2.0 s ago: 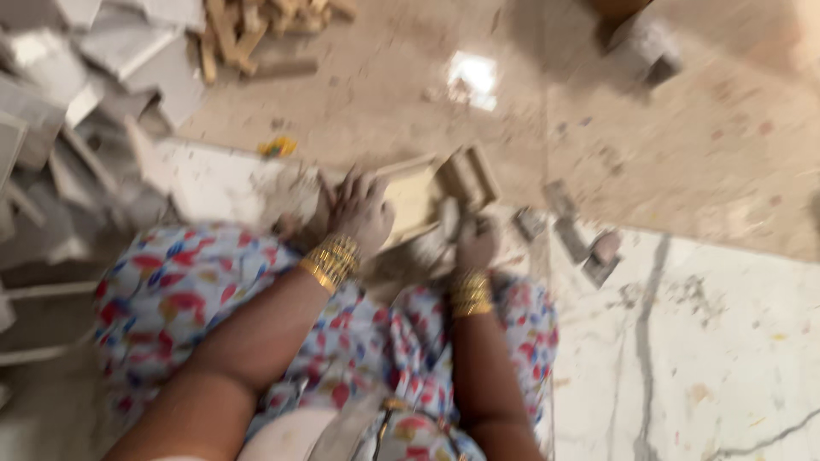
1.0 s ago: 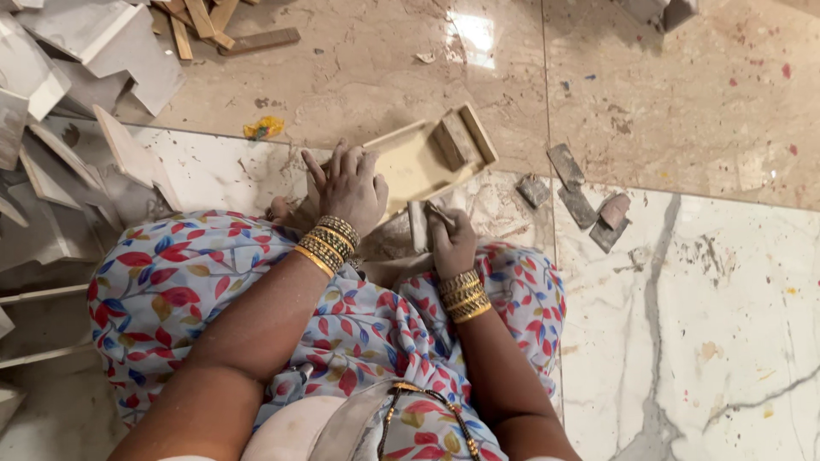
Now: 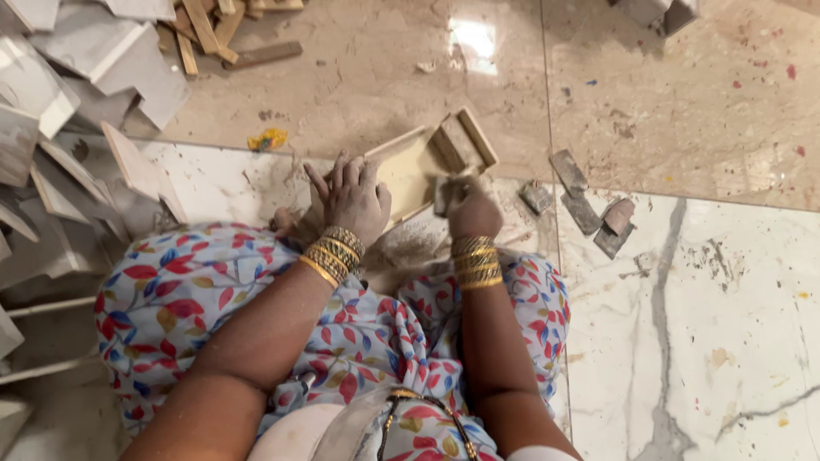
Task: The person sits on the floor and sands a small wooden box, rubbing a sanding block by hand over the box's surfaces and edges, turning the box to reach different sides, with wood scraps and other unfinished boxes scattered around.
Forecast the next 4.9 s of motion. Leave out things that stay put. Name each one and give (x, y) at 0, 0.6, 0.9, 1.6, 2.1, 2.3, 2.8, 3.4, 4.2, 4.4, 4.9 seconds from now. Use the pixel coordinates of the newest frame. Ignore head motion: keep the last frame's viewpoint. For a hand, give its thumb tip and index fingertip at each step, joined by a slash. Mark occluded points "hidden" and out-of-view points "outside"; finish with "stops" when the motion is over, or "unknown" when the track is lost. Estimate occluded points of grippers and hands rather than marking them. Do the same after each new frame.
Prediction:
folded grey sandpaper pad: (447, 196) (453, 192) (457, 191) (460, 194) (418, 215) (450, 186) (435, 196) (441, 195) (452, 192) (416, 228) (450, 188)
left hand: (380, 185)/(371, 162) (386, 183)/(381, 161) (386, 183)/(381, 160) (390, 183)/(380, 158) (407, 203)/(382, 154) (413, 203)/(380, 157) (414, 206)/(377, 156) stops
right hand: (455, 191)/(453, 192) (447, 180)/(462, 183) (460, 180)/(464, 187) (472, 191)/(475, 187) (437, 200)/(443, 191) (452, 189)/(455, 184) (449, 189)/(447, 185) (454, 194)/(451, 189) (456, 196)/(456, 191) (433, 207)/(429, 206) (451, 184)/(450, 186)

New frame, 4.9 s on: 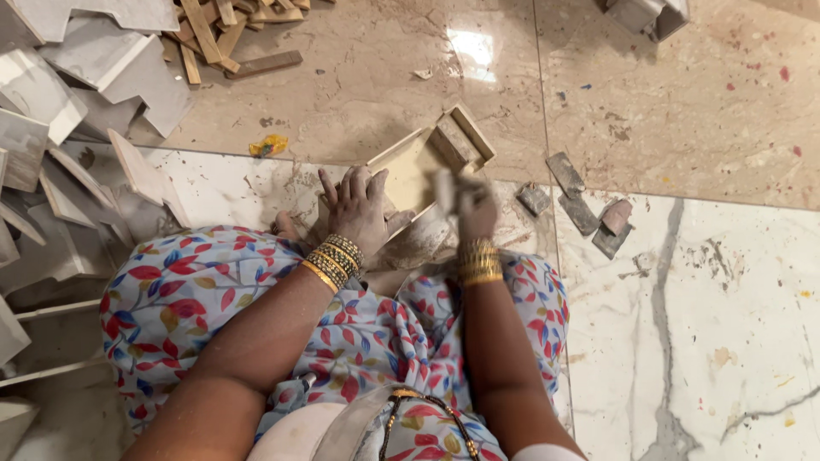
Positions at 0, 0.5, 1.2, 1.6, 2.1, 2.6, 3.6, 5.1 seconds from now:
small pale wooden box: (409, 172) (408, 170) (406, 171) (404, 169) (390, 150) (347, 152) (337, 158) (339, 152)
folded grey sandpaper pad: (450, 192) (433, 206) (441, 194) (434, 195) (456, 200) (468, 196) (432, 199) (441, 220)
left hand: (411, 215)/(380, 166) (411, 216)/(379, 174) (408, 212)/(379, 174) (409, 208)/(376, 170) (408, 202)/(370, 150) (409, 172)/(382, 165) (414, 164)/(401, 150) (416, 160)/(407, 152)
right hand: (451, 188)/(449, 191) (447, 194)/(444, 198) (455, 192)/(455, 190) (451, 189)/(445, 184) (463, 197)/(465, 196) (474, 194)/(474, 195) (443, 189)/(443, 183) (446, 215)/(444, 211)

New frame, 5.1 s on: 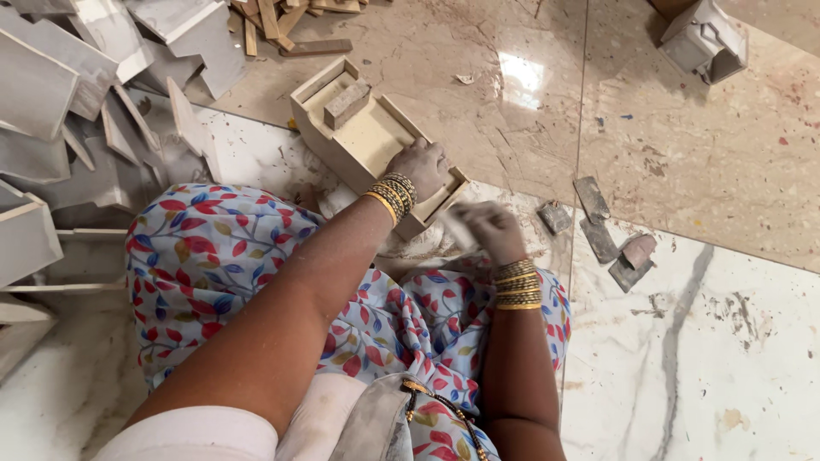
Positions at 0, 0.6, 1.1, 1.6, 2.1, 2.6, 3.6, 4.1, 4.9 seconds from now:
folded grey sandpaper pad: (461, 225) (448, 208) (428, 232) (452, 207) (439, 223) (422, 237) (461, 204) (421, 212) (447, 218)
right hand: (467, 221)/(465, 217) (458, 207)/(457, 205) (442, 209)/(441, 208) (457, 206)/(455, 206) (446, 219)/(453, 214) (439, 222)/(444, 218) (461, 221)/(461, 198) (428, 228)/(424, 203) (447, 223)/(465, 199)

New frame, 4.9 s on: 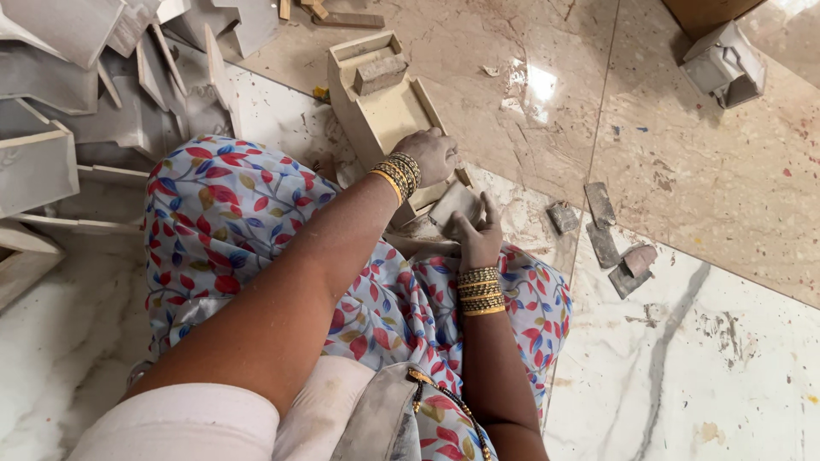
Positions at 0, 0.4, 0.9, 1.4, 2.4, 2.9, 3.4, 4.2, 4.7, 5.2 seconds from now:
folded grey sandpaper pad: (457, 210) (459, 213) (449, 216) (448, 206) (452, 193) (434, 206) (462, 197) (438, 215) (443, 215) (477, 201)
right hand: (458, 215)/(478, 194) (458, 216)/(477, 203) (454, 215)/(473, 205) (452, 211)/(470, 206) (457, 204)/(464, 194) (452, 205)/(458, 197) (465, 206)/(472, 199) (455, 209)/(461, 200) (469, 214)/(474, 207) (478, 212)/(481, 204)

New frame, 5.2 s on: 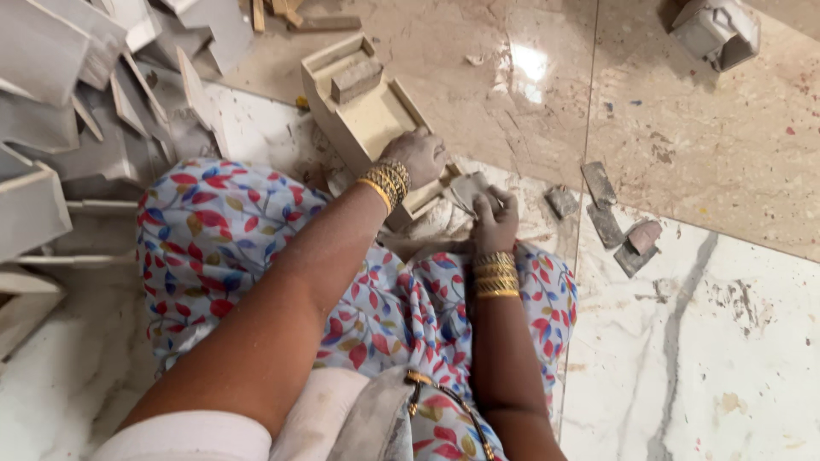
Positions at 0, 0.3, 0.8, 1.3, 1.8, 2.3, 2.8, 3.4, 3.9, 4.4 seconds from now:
small pale wooden box: (375, 123) (376, 123) (376, 123) (372, 123) (359, 116) (423, 144) (431, 129) (428, 140) (427, 138) (450, 139)
folded grey sandpaper pad: (471, 193) (476, 191) (470, 208) (501, 193) (505, 192) (509, 196) (510, 203) (509, 202) (511, 197) (505, 185)
left hand: (445, 155)/(437, 152) (444, 155)/(437, 152) (444, 156)/(437, 149) (436, 159)/(416, 136) (424, 144)/(408, 134) (384, 127)/(390, 117) (365, 126)/(395, 117) (326, 108)/(336, 118) (329, 102)/(360, 120) (401, 197)/(364, 121)
right hand: (473, 205)/(476, 196) (481, 202)/(485, 195) (482, 211)/(487, 198) (504, 200)/(514, 191) (506, 198)/(519, 193) (508, 203)/(514, 198) (510, 210)/(515, 207) (509, 207)/(514, 202) (510, 200)/(515, 197) (503, 188)/(518, 177)

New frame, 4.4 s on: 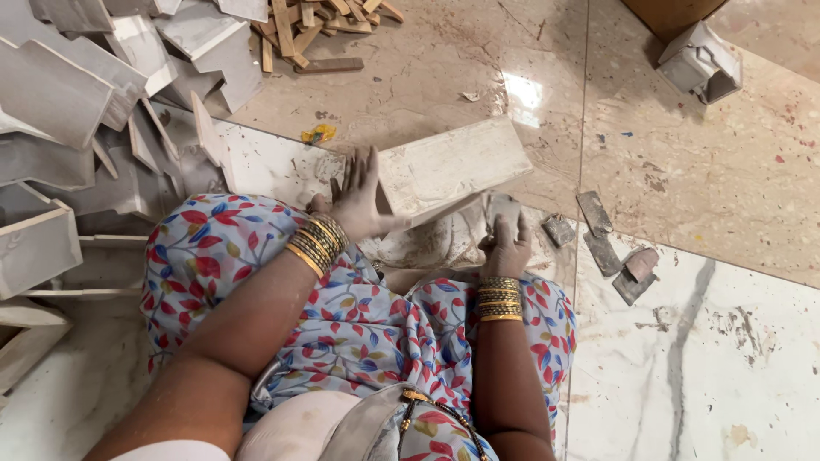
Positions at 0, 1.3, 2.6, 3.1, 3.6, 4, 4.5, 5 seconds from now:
folded grey sandpaper pad: (502, 214) (454, 200) (430, 213) (426, 215) (426, 217) (465, 204) (477, 201) (487, 201)
left hand: (401, 227)/(365, 155) (414, 235)/(396, 149) (407, 234)/(403, 148) stops
right hand: (500, 217)/(515, 206) (468, 207)/(476, 195) (442, 224)/(454, 202) (437, 221)/(453, 201) (436, 223)/(453, 201) (478, 210)/(490, 199) (485, 208)/(501, 195) (491, 197)/(513, 181)

